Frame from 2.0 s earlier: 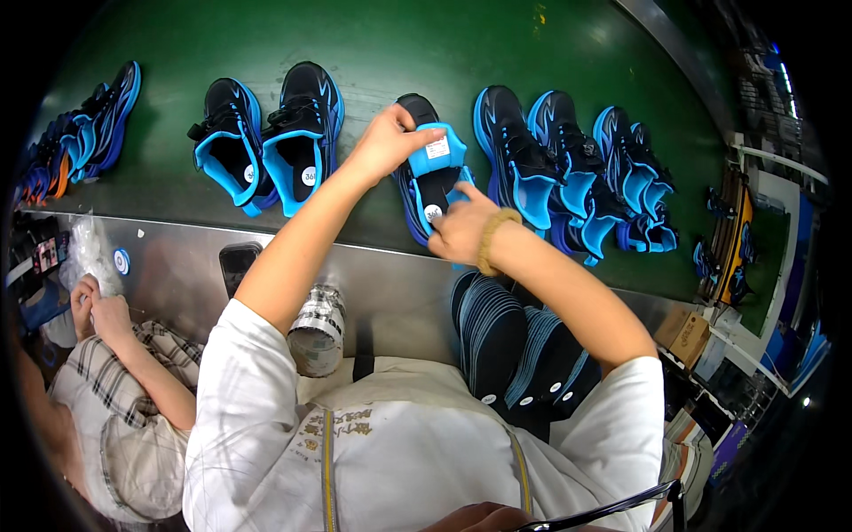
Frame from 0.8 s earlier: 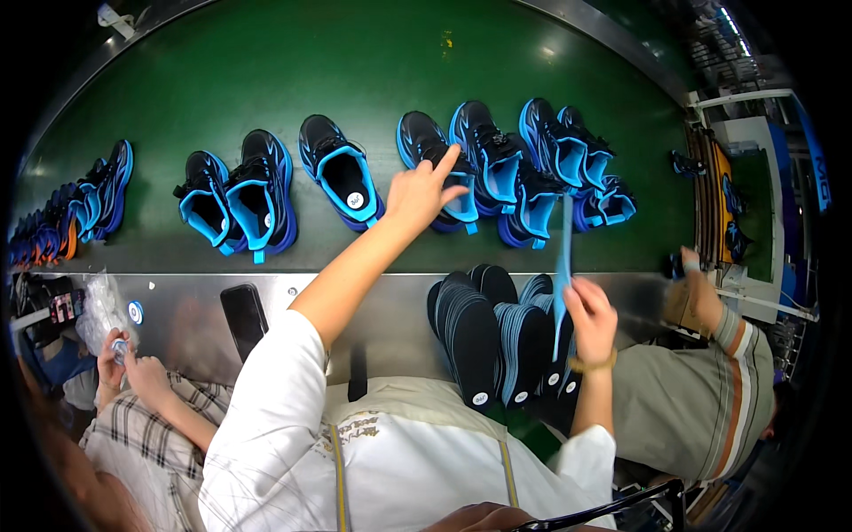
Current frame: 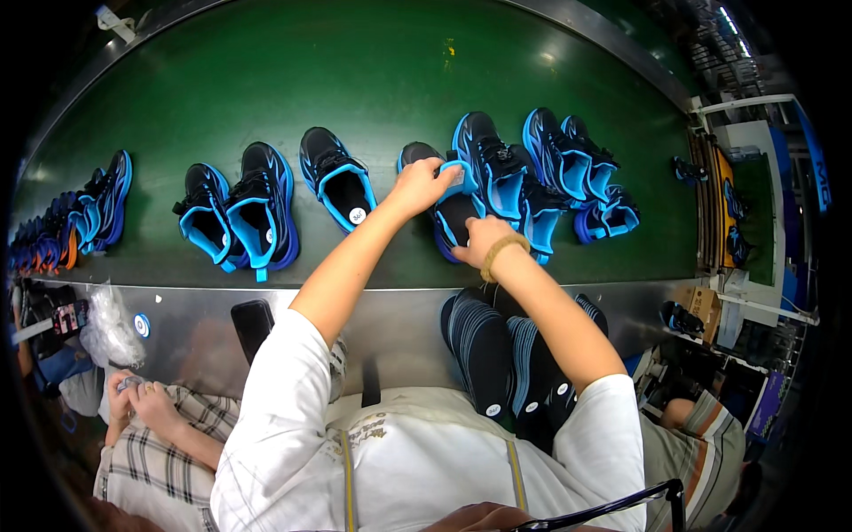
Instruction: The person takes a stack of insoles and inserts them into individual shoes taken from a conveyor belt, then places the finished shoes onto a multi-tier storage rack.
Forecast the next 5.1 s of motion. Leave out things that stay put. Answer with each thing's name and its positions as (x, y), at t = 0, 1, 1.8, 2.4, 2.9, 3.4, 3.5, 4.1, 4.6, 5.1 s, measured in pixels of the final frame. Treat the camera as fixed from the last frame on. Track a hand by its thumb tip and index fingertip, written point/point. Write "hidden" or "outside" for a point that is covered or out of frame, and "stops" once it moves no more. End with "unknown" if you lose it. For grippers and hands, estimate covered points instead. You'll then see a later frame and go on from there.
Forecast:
black and blue sneaker: (442, 199) (436, 200) (440, 213) (398, 208) stops
black and blue sneaker: (489, 164) (489, 164) (489, 164) (489, 164) (489, 164) (478, 196) (472, 216) stops
black insole with blue underside: (458, 218) (449, 213) (457, 238) (403, 224) stops
black insole with blue underside: hidden hidden hidden hidden (522, 351) (539, 239) (513, 239) (477, 229) stops
left hand: (455, 168)/(438, 175) (448, 168)/(440, 183) (441, 219)/(443, 211) (386, 182)/(382, 181) (474, 163)/(460, 174) (494, 169)/(475, 163) (492, 183)/(466, 183) (484, 185)/(458, 192) (483, 188)/(461, 199) (483, 185)/(462, 180)
right hand: (464, 246)/(473, 236) (454, 236)/(454, 225) (474, 289)/(473, 274) (473, 317)/(478, 288) (510, 396)/(531, 364) (556, 274)/(560, 273) (531, 270)/(534, 269) (472, 247)/(483, 236) (465, 233)/(466, 231) (471, 246)/(469, 240)

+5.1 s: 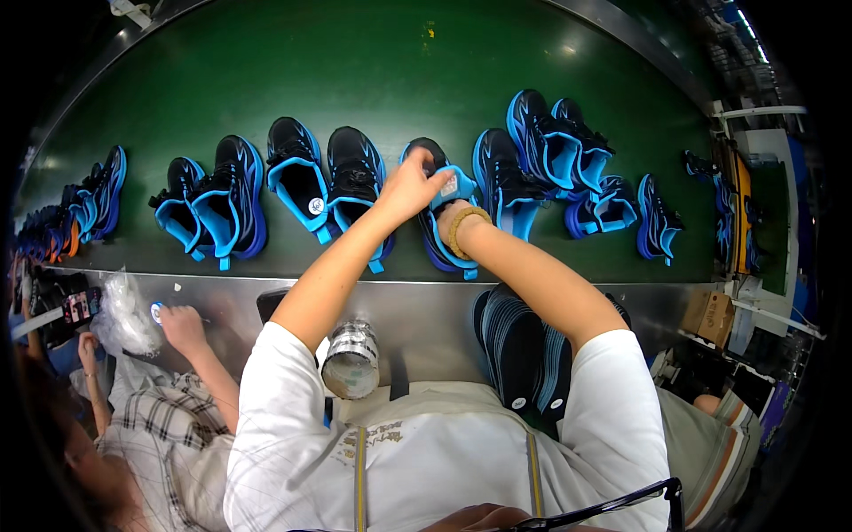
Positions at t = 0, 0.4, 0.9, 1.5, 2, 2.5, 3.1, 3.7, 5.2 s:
black and blue sneaker: (441, 203) (439, 197) (427, 197) (429, 188) stops
black and blue sneaker: (505, 188) (505, 188) (505, 188) (505, 188) (502, 195) (497, 200) (495, 200) (490, 199) (488, 204)
black insole with blue underside: hidden hidden hidden (580, 357) (605, 298) (501, 207) (502, 211) (495, 208) hidden
left hand: (450, 171)/(430, 165) (447, 196)/(443, 181) (419, 195)/(423, 188) (427, 163)/(418, 180) (529, 172)/(509, 168) (517, 171)/(493, 180) (517, 174)/(496, 187) (506, 173)/(489, 181) (535, 216)/(524, 199)
right hand: (447, 235)/(447, 229) (440, 262)/(451, 243) (446, 269)/(446, 255) (566, 375)/(587, 351) (616, 306)/(611, 300) (501, 220)/(501, 214) (503, 231)/(505, 229) (496, 214)/(497, 215) (480, 224)/(478, 206)

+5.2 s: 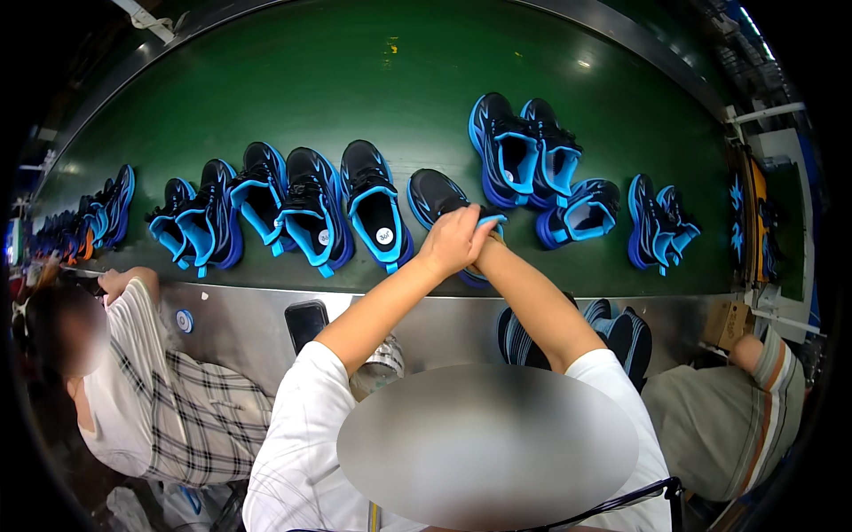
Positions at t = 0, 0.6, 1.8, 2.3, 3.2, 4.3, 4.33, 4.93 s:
black and blue sneaker: (450, 217) (450, 212) (448, 218) (448, 222) (451, 231) (493, 225) stops
black and blue sneaker: (550, 150) (550, 150) (550, 150) (550, 150) (550, 150) (550, 150) (550, 153) (550, 205)
black insole with blue underside: hidden hidden hidden (479, 260) (468, 249) (485, 237) stops
left hand: (491, 226)/(479, 209) (490, 240)/(481, 216) (475, 276)/(472, 269) (464, 251)/(458, 250) (448, 238)/(443, 227) (509, 127)/(494, 109) (508, 121)/(491, 109) (497, 141)/(483, 130)
right hand: (449, 239)/(450, 221) (443, 228)/(447, 215) (495, 287)/(495, 273) (494, 283)/(495, 271) (491, 296)/(489, 282) (553, 210)/(557, 188) (546, 208)/(551, 187) (602, 327)/(613, 301)

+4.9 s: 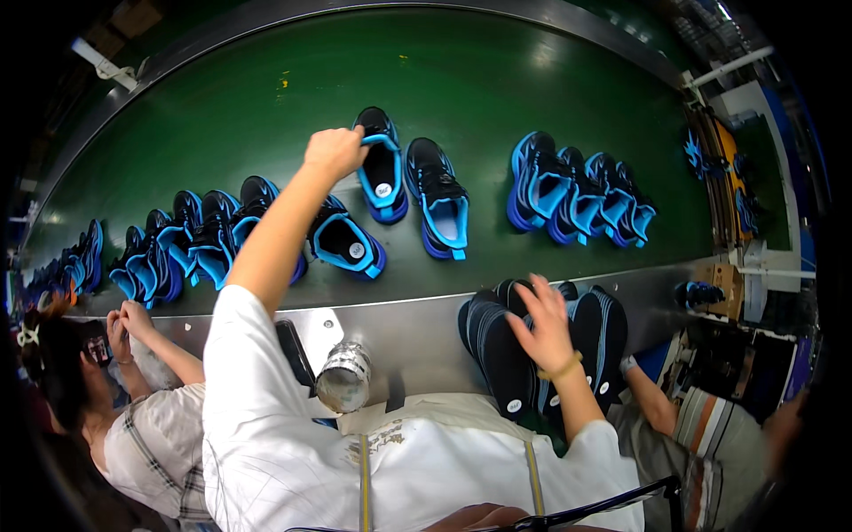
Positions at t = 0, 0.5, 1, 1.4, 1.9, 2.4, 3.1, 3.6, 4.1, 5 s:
black and blue sneaker: (381, 165) (374, 183) stops
black and blue sneaker: (437, 197) (437, 197) (452, 211) (454, 211) (454, 210) (454, 208) (457, 213) (469, 228) (469, 228) (449, 216)
black insole with blue underside: hidden (577, 334) (496, 248) (473, 220) (470, 221) (468, 217) (469, 222) (483, 246) stops
left hand: (371, 146)/(358, 138) (450, 206)/(440, 171) (465, 177)/(445, 193) (469, 184)/(447, 196) (470, 183)/(447, 195) (474, 186)/(453, 197) (469, 184)/(446, 171) (478, 228)/(477, 207) (474, 243)/(473, 235) (474, 248)/(469, 243)
right hand: (517, 319)/(524, 288) (578, 361)/(590, 342) (495, 246)/(500, 247) (481, 230)/(485, 233) (483, 249)/(489, 238) (465, 230)/(464, 219) (478, 242)/(465, 229) (485, 269)/(491, 262) (508, 299)/(510, 287) (498, 267)/(501, 262)

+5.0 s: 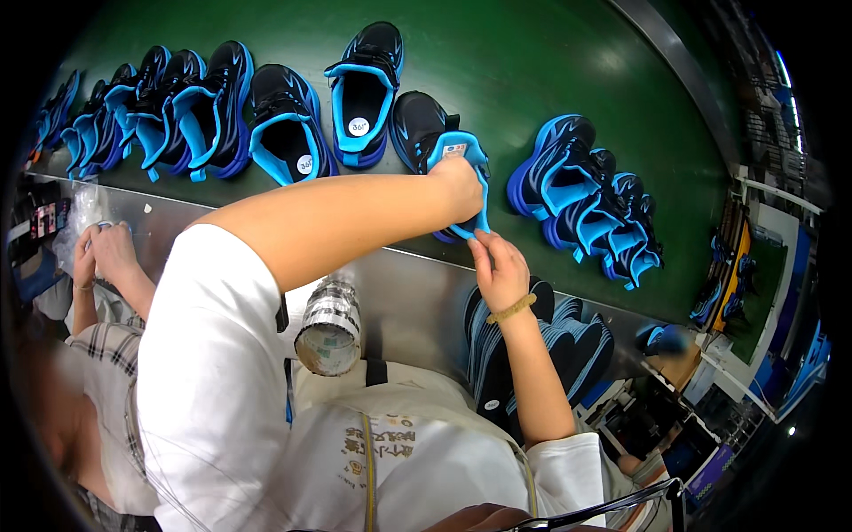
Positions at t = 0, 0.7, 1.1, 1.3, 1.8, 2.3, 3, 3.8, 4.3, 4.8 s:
black and blue sneaker: (552, 166) (552, 166) (556, 166) (548, 179) (522, 192) (526, 198) (519, 193) (532, 206) (509, 178) (515, 172)
black insole with blue underside: (467, 221) (448, 202) (450, 198) (451, 196) stops
black insole with blue underside: hidden hidden (508, 351) (552, 350) (525, 202) (532, 215) (517, 204) (535, 237) (510, 198) (526, 192)
left hand: (454, 209)/(450, 201) (442, 200)/(440, 193) (580, 170)/(596, 148) (575, 173)/(565, 157) (561, 171)/(527, 176) (562, 181)/(535, 180) (555, 177)/(529, 172) (528, 208)/(533, 205) (506, 159)/(502, 147) (577, 130)/(564, 147)
right hand: (473, 244)/(479, 238) (490, 280)/(502, 256) (484, 390)/(514, 377) (530, 392)/(560, 375) (527, 224)/(525, 221) (537, 247)/(537, 242) (518, 234)/(517, 221) (528, 293)/(530, 276) (559, 317)/(571, 299) (557, 393)/(577, 378)

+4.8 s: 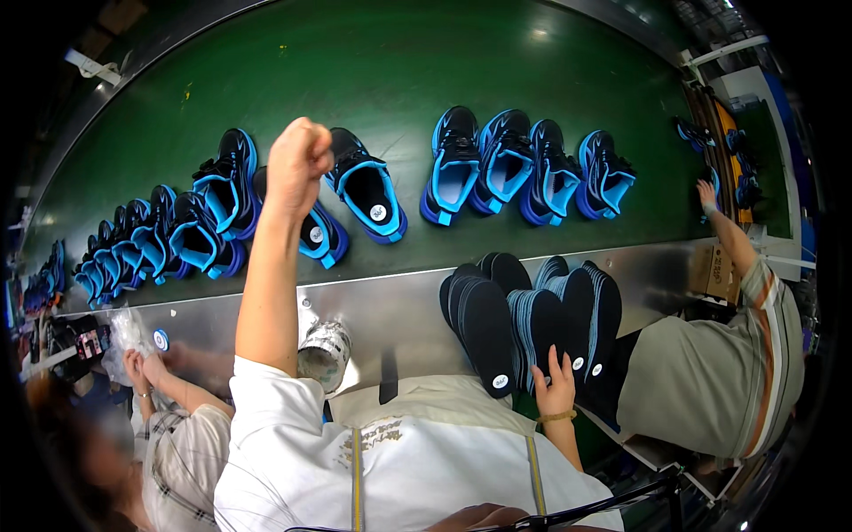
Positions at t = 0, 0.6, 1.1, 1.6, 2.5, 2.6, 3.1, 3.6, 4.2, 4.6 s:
black and blue sneaker: (451, 165) (446, 182) (439, 186) (439, 184) (439, 186) (438, 184) (444, 190) stops
black and blue sneaker: (502, 161) (502, 161) (502, 161) (502, 161) (502, 161) (502, 161) (502, 161) (502, 161) (507, 164) (512, 182)
black insole with blue underside: (549, 335) (505, 226) (451, 192) (451, 192) (452, 203) (453, 205) (460, 217) (459, 202) hidden hidden
black insole with blue underside: hidden hidden hidden hidden hidden hidden hidden (524, 328) (528, 322) (578, 249)
left hand: (321, 127)/(319, 147) (454, 160)/(446, 149) (446, 159)/(433, 160) (445, 153)/(427, 175) (443, 161)/(433, 147) (443, 169)/(440, 159) (434, 209)/(434, 202) (427, 108)/(421, 117) (523, 161)/(517, 141) (528, 153)/(501, 160)
right hand: (536, 370)/(554, 346) (508, 226)/(508, 232) (448, 211)/(455, 202) (453, 211)/(455, 210) (456, 233)/(467, 226) (450, 238)/(463, 227) (472, 276)/(469, 262) (540, 215)/(548, 196) (522, 363)/(540, 339) (593, 301)/(599, 287)

